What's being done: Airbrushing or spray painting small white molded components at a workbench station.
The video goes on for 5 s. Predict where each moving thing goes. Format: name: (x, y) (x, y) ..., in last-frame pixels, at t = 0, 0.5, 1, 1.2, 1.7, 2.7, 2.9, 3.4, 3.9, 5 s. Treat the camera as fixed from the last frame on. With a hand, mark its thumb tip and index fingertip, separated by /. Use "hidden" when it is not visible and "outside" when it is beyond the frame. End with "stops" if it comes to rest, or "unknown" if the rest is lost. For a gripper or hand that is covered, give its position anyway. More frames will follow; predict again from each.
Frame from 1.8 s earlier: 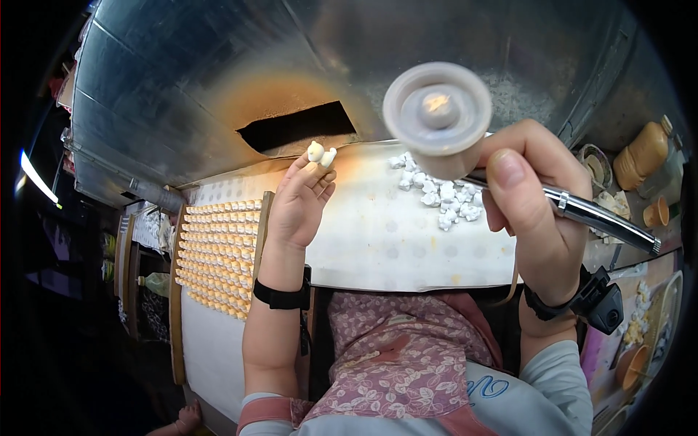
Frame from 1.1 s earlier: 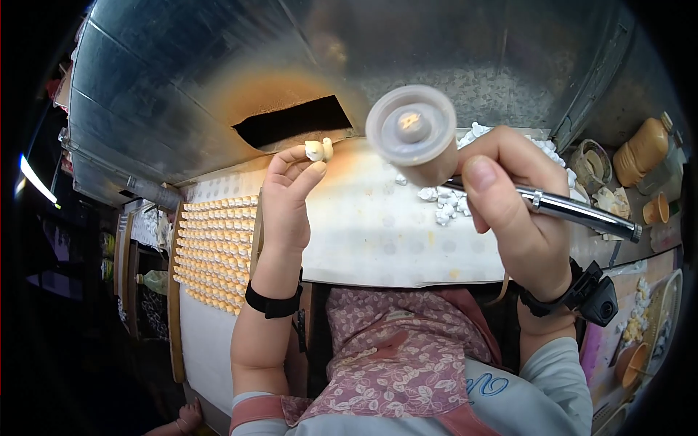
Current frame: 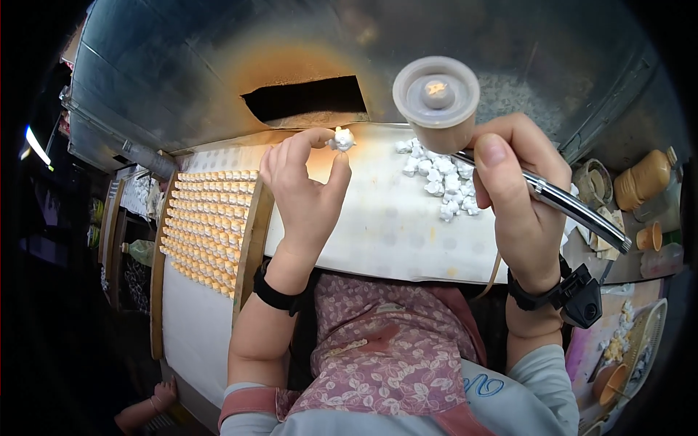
chrome airbrush with paint cup: (445, 136) (432, 145) (459, 160) (453, 162) (467, 134) (449, 134) (458, 143) (469, 150) (514, 175) (443, 191)
small molded figurine: (342, 138) (342, 136) (323, 143) (306, 155) (98, 285) (179, 262) (180, 259) hidden hidden hidden
small molded figurine: hidden hidden hidden hidden hidden hidden hidden (438, 205) (454, 209) (388, 229)
left hand: (338, 156)/(330, 141) (339, 153)/(329, 137) (308, 152)/(328, 143) (289, 168)/(309, 156) (105, 288)/(101, 285) (181, 269)/(177, 266) (182, 268)/(176, 264) (187, 219)/(193, 229) (447, 222)/(445, 199) (401, 238)/(393, 202)
right hand: (485, 141)/(469, 155) (475, 146)/(457, 159) (493, 170)/(478, 181) (493, 162)/(470, 174) (492, 137)/(473, 149) (471, 135)/(459, 148) (482, 145)/(469, 160) (495, 157)/(473, 169) (539, 184)/(517, 196) (465, 203)/(455, 210)

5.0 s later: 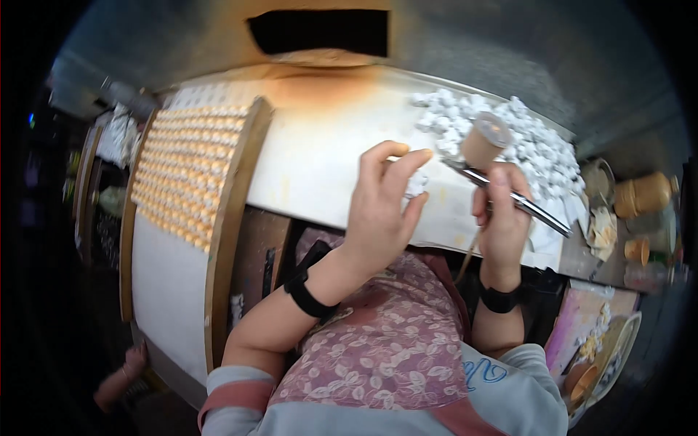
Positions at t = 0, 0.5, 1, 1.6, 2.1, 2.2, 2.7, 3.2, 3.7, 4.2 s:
chrome airbrush with paint cup: (478, 154) (480, 144) (567, 157) (533, 153) (420, 138) (430, 131) (448, 119) (433, 111) (495, 33) (544, 75)
small molded figurine: (416, 183) (266, 246) (254, 235) (254, 235) (254, 235) (254, 235) (254, 235) (254, 235) hidden hidden
small molded figurine: hidden hidden hidden (432, 147) (438, 188) (437, 186) (432, 177) (419, 167) (340, 56) (360, 55)
left hand: (420, 196)/(424, 154) (271, 252)/(261, 226) (398, 185)/(390, 174) (437, 162)/(441, 125) (442, 208)/(420, 173) (440, 207)/(412, 160) (425, 201)/(413, 161) (414, 188)/(404, 151) (327, 75)/(328, 57) (340, 69)/(351, 55)
right hand: (501, 171)/(486, 177) (502, 159)/(482, 164) (583, 179)/(558, 177) (550, 171)/(531, 178) (443, 159)/(425, 159) (446, 159)/(432, 154) (449, 154)/(453, 139) (438, 142)/(445, 127) (540, 47)/(523, 80) (605, 97)/(564, 109)

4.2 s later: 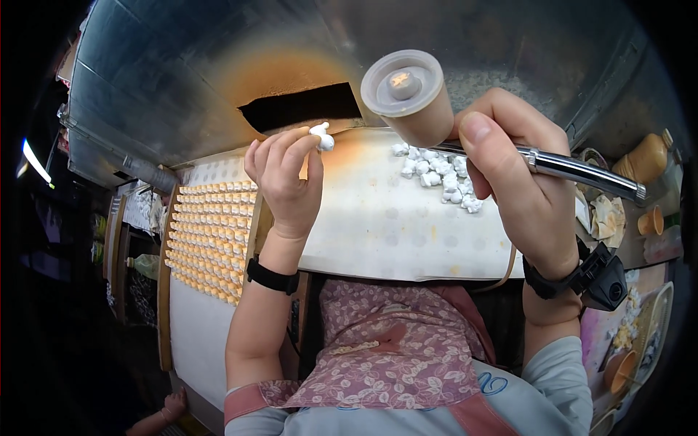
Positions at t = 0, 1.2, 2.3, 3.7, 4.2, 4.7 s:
chrome airbrush with paint cup: (425, 129) (461, 180) (425, 150) (433, 205) (442, 139) (445, 133)
small molded figurine: (323, 136) (321, 140) (328, 150) (312, 167) (297, 198) (146, 298)
left hand: (312, 150)/(314, 140) (311, 151)/(316, 136) (326, 167)/(317, 154) (302, 174)/(317, 162) (283, 212)/(298, 197) (151, 304)/(144, 299)
right hand: (482, 121)/(463, 143) (516, 171)/(499, 186) (466, 146)/(457, 166) (480, 191)/(464, 204) (479, 144)/(462, 166) (474, 132)/(460, 147)

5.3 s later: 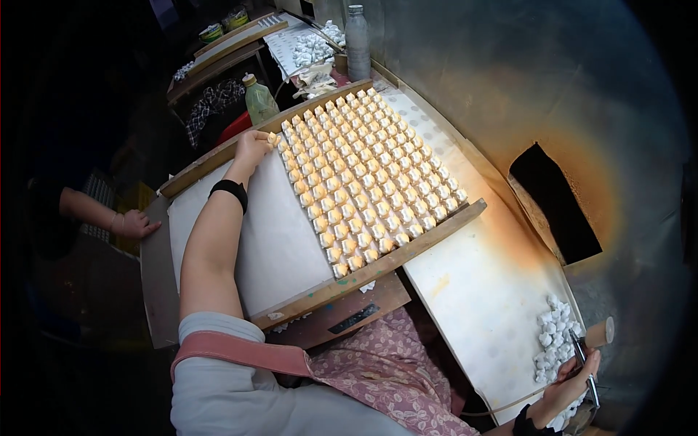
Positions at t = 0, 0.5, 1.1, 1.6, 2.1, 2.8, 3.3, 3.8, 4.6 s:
chrome airbrush with paint cup: (592, 337) (590, 335) (599, 366) (588, 391) (580, 343) (566, 335) (604, 328) (619, 351) (618, 389)
small molded figurine: hidden hidden hidden (542, 312) (541, 356) (538, 359) (548, 305) (561, 256) (564, 264)
left hand: (270, 148)/(269, 139) (273, 150)/(271, 140) (318, 99)/(309, 108) (531, 315)/(545, 306) (540, 343)/(547, 335) (524, 363)/(534, 340) (538, 316)/(546, 297) (547, 256)/(563, 257) (548, 269)/(562, 265)
right hand: (600, 352)/(588, 347) (598, 351)/(586, 347) (601, 381)/(587, 376) (589, 405)/(576, 401) (560, 374)/(566, 353) (540, 367)/(567, 346) (601, 350)/(595, 340) (626, 366)/(611, 367) (622, 407)/(609, 399)

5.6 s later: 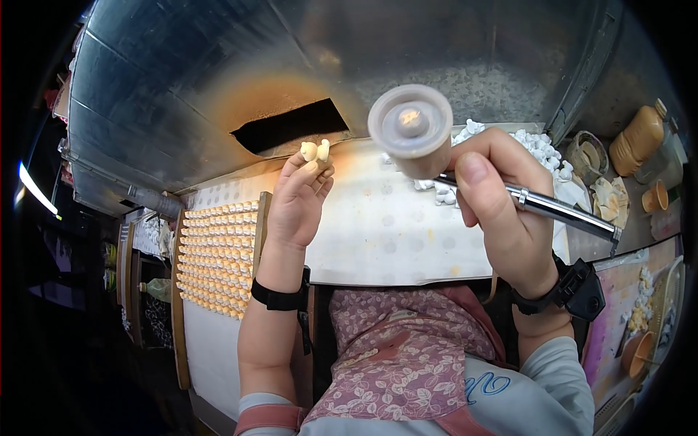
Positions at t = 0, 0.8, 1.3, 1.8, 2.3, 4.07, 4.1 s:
chrome airbrush with paint cup: (423, 163) (413, 136) (400, 146) (421, 127) (450, 141) (432, 136) (432, 137)
small molded figurine: (315, 152) (343, 168) (329, 155) (312, 160) (272, 212) (185, 292) (185, 292)
left hand: (309, 166)/(311, 149) (327, 175)/(335, 175) (331, 172)/(317, 157) (304, 171)/(314, 157) (257, 227)/(264, 213) (188, 297)/(184, 294) (187, 297)/(184, 295)
right hand: (461, 165)/(451, 181) (458, 130)/(454, 156) (432, 149)/(431, 160) (455, 140)/(449, 160) (479, 142)/(464, 162) (449, 137)/(446, 147) (450, 137)/(447, 147)

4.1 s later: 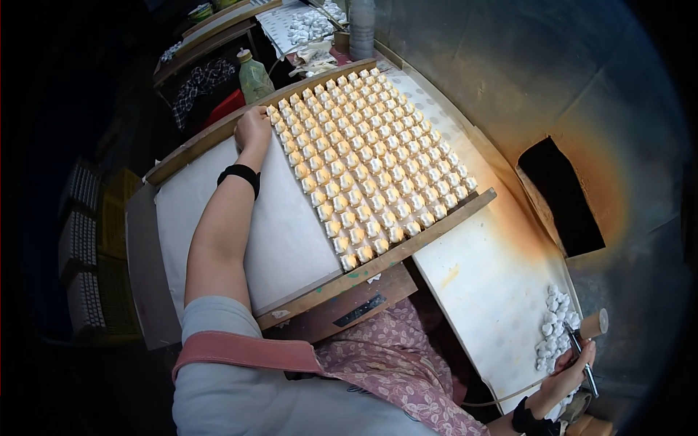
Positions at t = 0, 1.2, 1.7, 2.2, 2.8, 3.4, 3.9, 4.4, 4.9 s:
chrome airbrush with paint cup: (588, 328) (592, 385) (583, 373) (577, 332) (569, 329) (572, 329) (573, 323) (628, 322) (619, 350)
small molded figurine: hidden hidden (550, 344) (551, 365) (543, 342) (553, 350) (554, 344) (564, 258) (573, 265)
left hand: (265, 118)/(264, 111) (541, 337)/(565, 328) (543, 349)/(567, 329) (540, 372)/(567, 340) (541, 356)/(555, 316) (542, 362)/(554, 339) (541, 356)/(552, 333) (550, 261)/(562, 253) (560, 263)/(574, 269)
right hand: (593, 344)/(583, 340) (592, 400)/(581, 395) (582, 386)/(569, 384) (566, 346)/(566, 342) (547, 346)/(562, 337) (562, 346)/(569, 338) (564, 340)/(571, 334) (628, 338)/(615, 338) (622, 365)/(610, 365)

